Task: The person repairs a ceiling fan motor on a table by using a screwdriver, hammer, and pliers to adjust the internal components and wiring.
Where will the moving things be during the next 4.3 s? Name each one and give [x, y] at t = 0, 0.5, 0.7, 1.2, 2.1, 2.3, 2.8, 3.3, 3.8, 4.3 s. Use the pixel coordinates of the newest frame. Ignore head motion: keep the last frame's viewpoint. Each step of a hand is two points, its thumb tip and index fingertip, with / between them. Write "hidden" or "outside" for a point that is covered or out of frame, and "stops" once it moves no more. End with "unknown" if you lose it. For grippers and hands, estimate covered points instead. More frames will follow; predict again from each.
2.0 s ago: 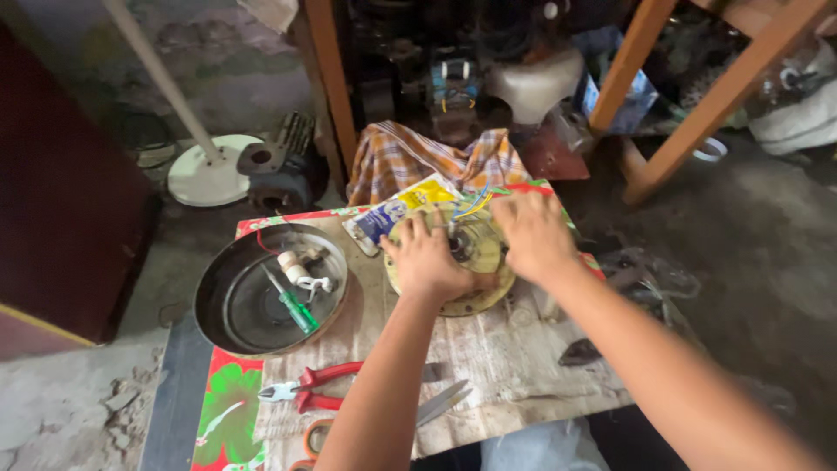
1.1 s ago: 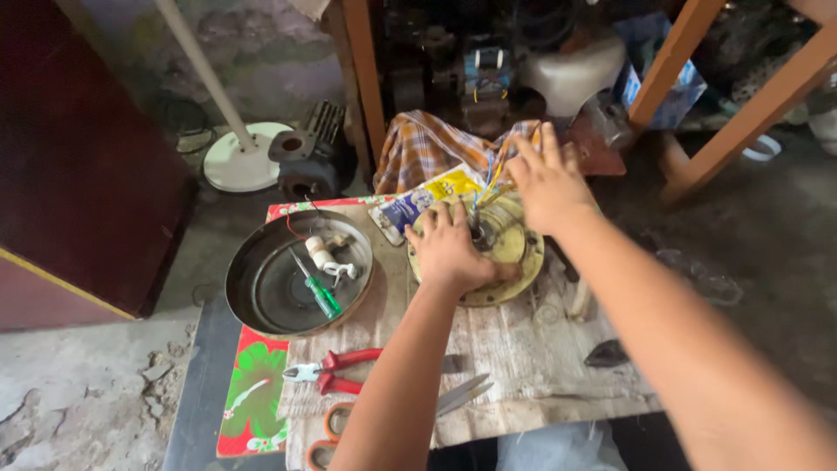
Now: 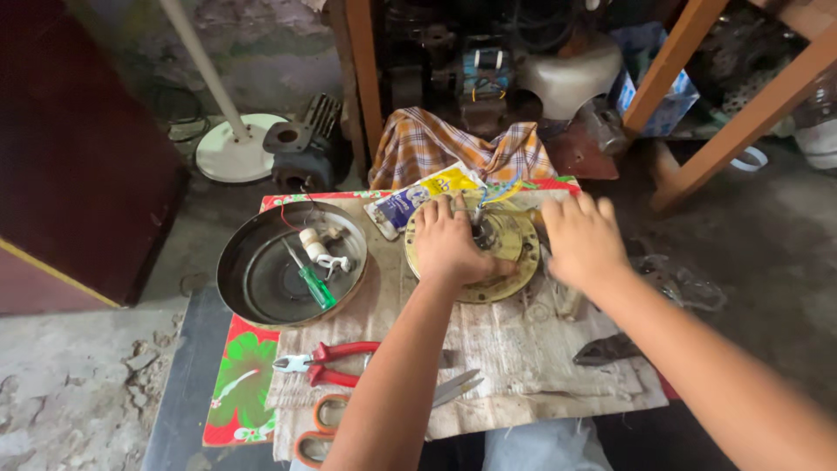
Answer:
yellow-handled screwdriver: [539, 209] [517, 146] [548, 185] [525, 150] [523, 143] [533, 217] [527, 143] [542, 182] [542, 234] [503, 138]
left hand: [512, 269]/[449, 190] [510, 270]/[453, 192] [514, 267]/[451, 194] [509, 271]/[457, 193] [510, 266]/[461, 189] [514, 267]/[459, 189] [515, 269]/[456, 191] [513, 273]/[458, 191] [511, 275]/[456, 193] [510, 274]/[470, 190]
right hand: [557, 257]/[552, 216] [519, 198]/[508, 153] [550, 238]/[547, 196] [525, 215]/[515, 157] [507, 210]/[506, 168] [541, 261]/[550, 220] [510, 204]/[503, 154] [532, 241]/[543, 174] [554, 271]/[554, 237] [512, 199]/[485, 144]

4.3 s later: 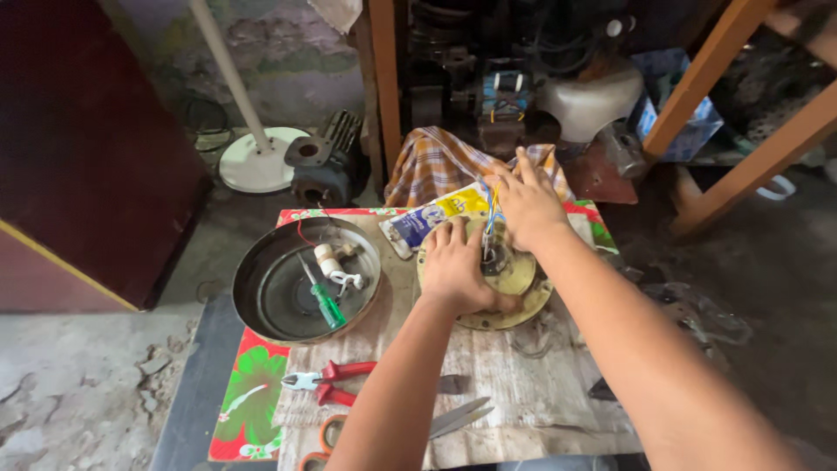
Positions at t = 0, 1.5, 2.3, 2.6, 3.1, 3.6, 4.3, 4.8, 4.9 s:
yellow-handled screwdriver: [513, 167] [520, 171] [373, 258] [522, 185] [371, 232] [652, 285] [566, 225] [571, 223] [574, 224]
left hand: [516, 305]/[478, 218] [511, 311]/[479, 219] [453, 229]/[433, 229] [510, 301]/[473, 219] [497, 278]/[455, 218] [515, 300]/[472, 217] [493, 249]/[477, 234] stops
right hand: [520, 228]/[494, 173] [512, 236]/[504, 171] [390, 262]/[384, 247] [503, 175]/[503, 178] [394, 236]/[377, 227] [689, 268]/[715, 272] [601, 204]/[619, 201] [601, 204]/[616, 198] [608, 210]/[623, 205]

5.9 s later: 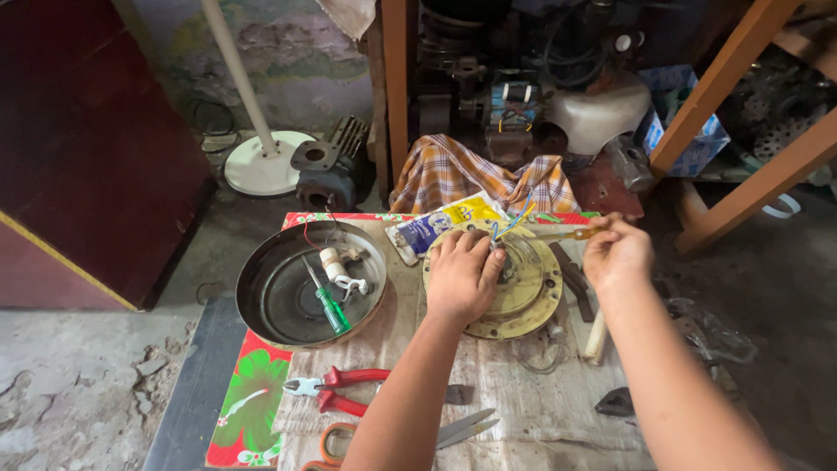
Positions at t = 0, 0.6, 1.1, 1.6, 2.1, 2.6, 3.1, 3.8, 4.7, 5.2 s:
yellow-handled screwdriver: [581, 234] [556, 214] [596, 264] [403, 199] [576, 318] [581, 179] [564, 247] [522, 261] [585, 240] [588, 241]
left hand: [500, 252]/[492, 239] [511, 263]/[490, 241] [522, 271]/[468, 224] [511, 284]/[486, 238] [512, 276]/[471, 232] [531, 289]/[475, 229] [509, 265]/[488, 236] [507, 276]/[475, 233] [505, 266]/[492, 251] [506, 266]/[493, 251]
right hand: [611, 214]/[625, 212] [574, 190]/[580, 191] [607, 266]/[635, 257] [417, 209]/[413, 202] [547, 314]/[561, 314] [562, 176]/[555, 180] [557, 237]/[559, 222] [490, 255]/[492, 243] [589, 226]/[576, 229] [587, 228]/[582, 232]

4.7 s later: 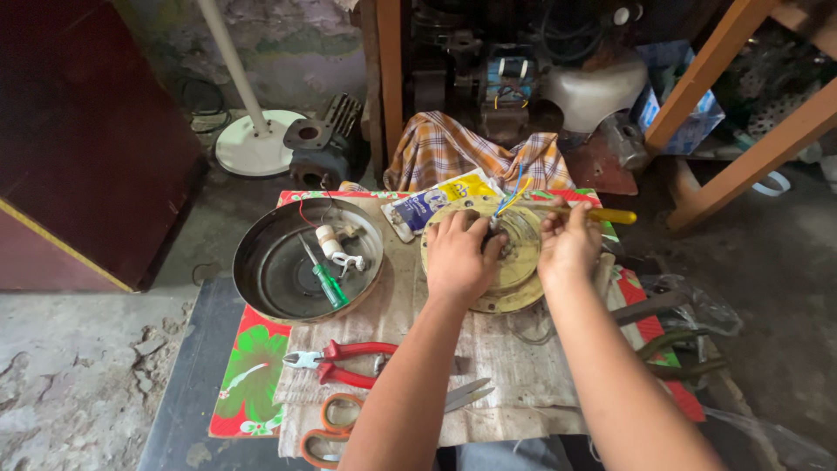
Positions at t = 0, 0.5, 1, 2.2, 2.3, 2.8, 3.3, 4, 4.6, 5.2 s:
yellow-handled screwdriver: [582, 213] [585, 215] [586, 217] [567, 194] [565, 193] [566, 204] [567, 221] [560, 222] [388, 186] [496, 303]
left hand: [503, 238]/[490, 224] [504, 239]/[491, 223] [503, 238]/[490, 225] [505, 238]/[490, 230] [505, 237]/[492, 224] [504, 238]/[490, 231] [507, 241]/[489, 229] [513, 241]/[486, 228] [511, 257]/[480, 214] [524, 261]/[475, 205]
right hand: [586, 200]/[573, 203] [584, 201]/[579, 206] [590, 204]/[583, 208] [547, 197]/[548, 192] [538, 198]/[544, 194] [541, 211]/[552, 199] [588, 197]/[565, 211] [568, 219]/[577, 218] [395, 197]/[398, 188] [477, 328]/[475, 318]

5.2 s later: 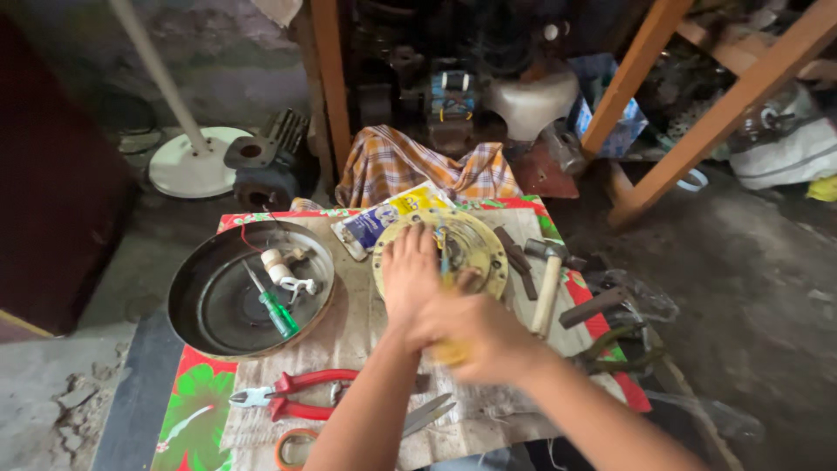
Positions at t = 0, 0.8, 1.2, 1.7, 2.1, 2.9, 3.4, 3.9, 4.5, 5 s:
yellow-handled screwdriver: [449, 321] [499, 290] [399, 160] [382, 321] [456, 161] [466, 166] [354, 271] [528, 275] [528, 241] [406, 162]
left hand: [474, 273]/[423, 221] [468, 269]/[428, 227] [467, 270]/[428, 225] [469, 272]/[426, 229] [462, 266]/[430, 233] [466, 265]/[432, 230] [463, 273]/[438, 239] [462, 266]/[427, 235] [464, 271]/[429, 243] [463, 269]/[430, 231]
right hand: [431, 348]/[428, 338] [478, 306]/[488, 303] [394, 183]/[401, 188] [404, 320]/[388, 314] [437, 162]/[439, 167] [439, 167]/[440, 171] [380, 274]/[369, 262] [497, 272]/[510, 272] [513, 235]/[524, 240] [390, 178]/[391, 189]

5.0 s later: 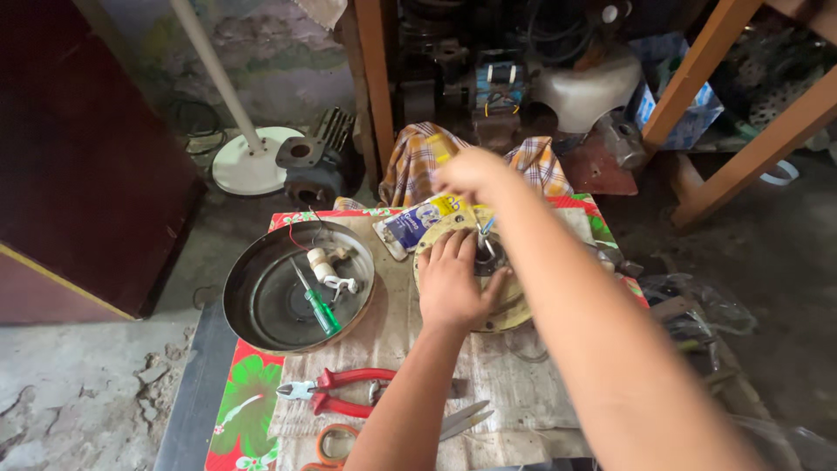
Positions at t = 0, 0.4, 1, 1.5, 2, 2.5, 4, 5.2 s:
yellow-handled screwdriver: [449, 160] [542, 320] [591, 223] [398, 195] [587, 267] [562, 267] [555, 221] [558, 221]
left hand: [505, 271]/[471, 230] [499, 272]/[470, 231] [508, 272]/[474, 233] [500, 283]/[484, 249] [507, 275]/[471, 238] [508, 274]/[474, 239] [490, 263]/[481, 246] [499, 272]/[473, 229]
right hand: [431, 176]/[433, 187] [497, 312]/[504, 302] [574, 220]/[564, 217] [409, 211]/[418, 198] [564, 254]/[558, 256] [536, 269]/[532, 242] [540, 214]/[537, 216] [542, 212]/[545, 221]

